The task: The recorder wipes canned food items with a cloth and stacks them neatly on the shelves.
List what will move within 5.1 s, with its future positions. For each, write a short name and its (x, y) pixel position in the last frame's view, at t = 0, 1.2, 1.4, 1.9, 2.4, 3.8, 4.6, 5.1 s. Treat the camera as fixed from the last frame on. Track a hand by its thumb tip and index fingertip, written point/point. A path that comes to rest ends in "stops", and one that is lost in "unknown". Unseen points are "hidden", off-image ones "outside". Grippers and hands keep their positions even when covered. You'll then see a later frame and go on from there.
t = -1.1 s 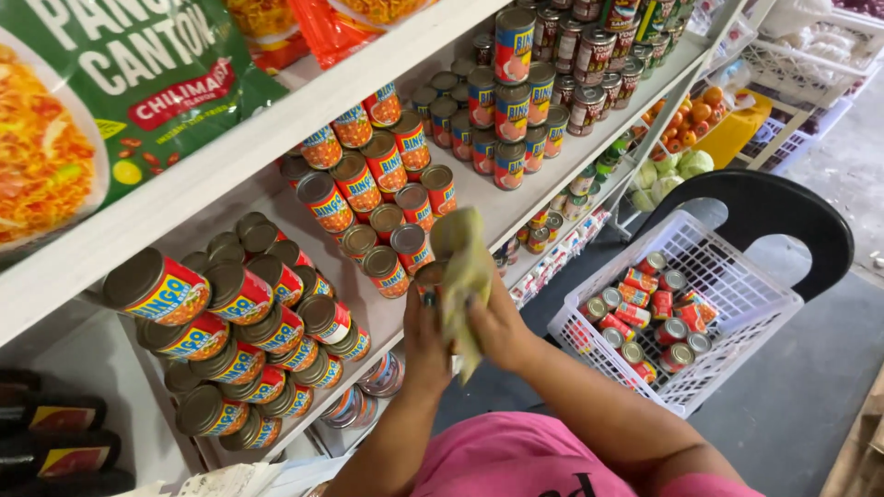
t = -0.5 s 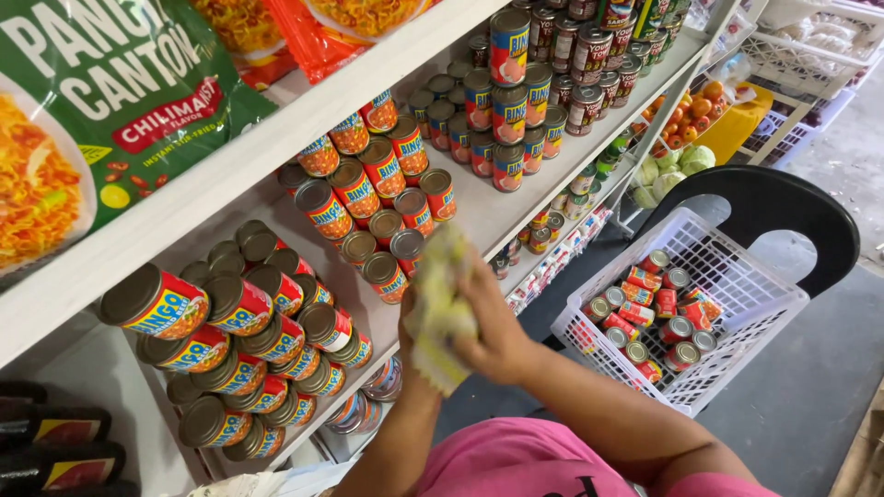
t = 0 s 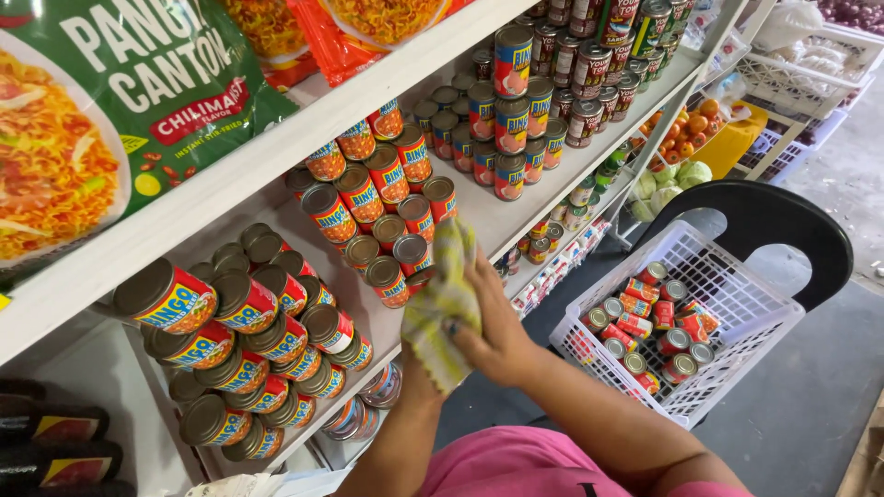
yellow-green striped cloth: (443, 304) (445, 355) (453, 317) (463, 307) (479, 296) (523, 244) (485, 280) (478, 275)
red-orange Bingo can: (421, 283) (417, 311) (437, 307) (440, 301) (449, 292) (468, 230) (470, 233) (453, 232)
left hand: (438, 313)/(429, 288) (382, 310)/(420, 296) (431, 323)/(444, 304) (464, 321)/(459, 288) (463, 310)/(461, 280) (495, 240)/(454, 224) (477, 253)/(473, 207) (453, 248)/(464, 209)
right hand: (456, 333)/(459, 263) (455, 400)/(442, 334) (466, 349)/(461, 279) (473, 339)/(472, 275) (489, 330)/(494, 266) (549, 241)/(529, 245) (475, 257)/(465, 225) (458, 262)/(450, 227)

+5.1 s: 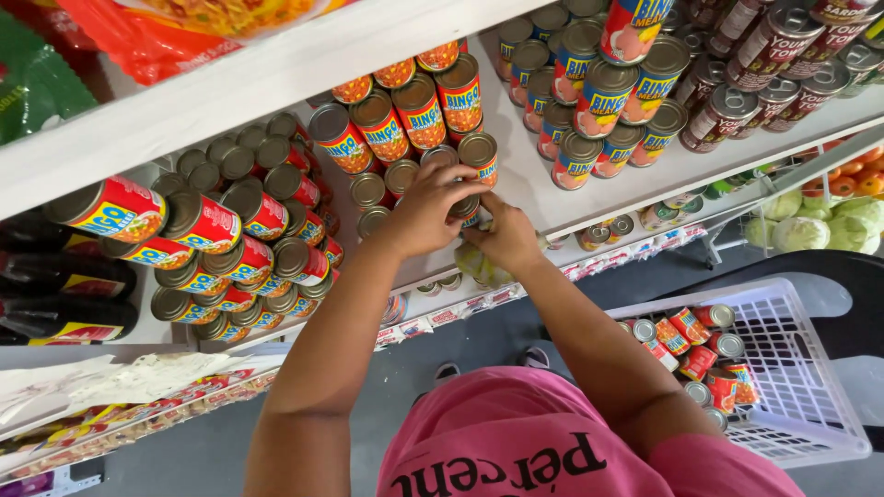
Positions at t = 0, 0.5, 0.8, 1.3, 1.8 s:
yellow-green striped cloth: (482, 261) (473, 260) (530, 299) (651, 413) (667, 378)
left hand: (458, 226)/(487, 188) (430, 233)/(432, 212) (442, 241)/(451, 229) (591, 461)/(615, 458) (623, 444)/(643, 427)
right hand: (466, 238)/(475, 195) (455, 235)/(472, 192) (561, 278)/(561, 274) (660, 424)/(672, 425) (648, 379)/(675, 369)

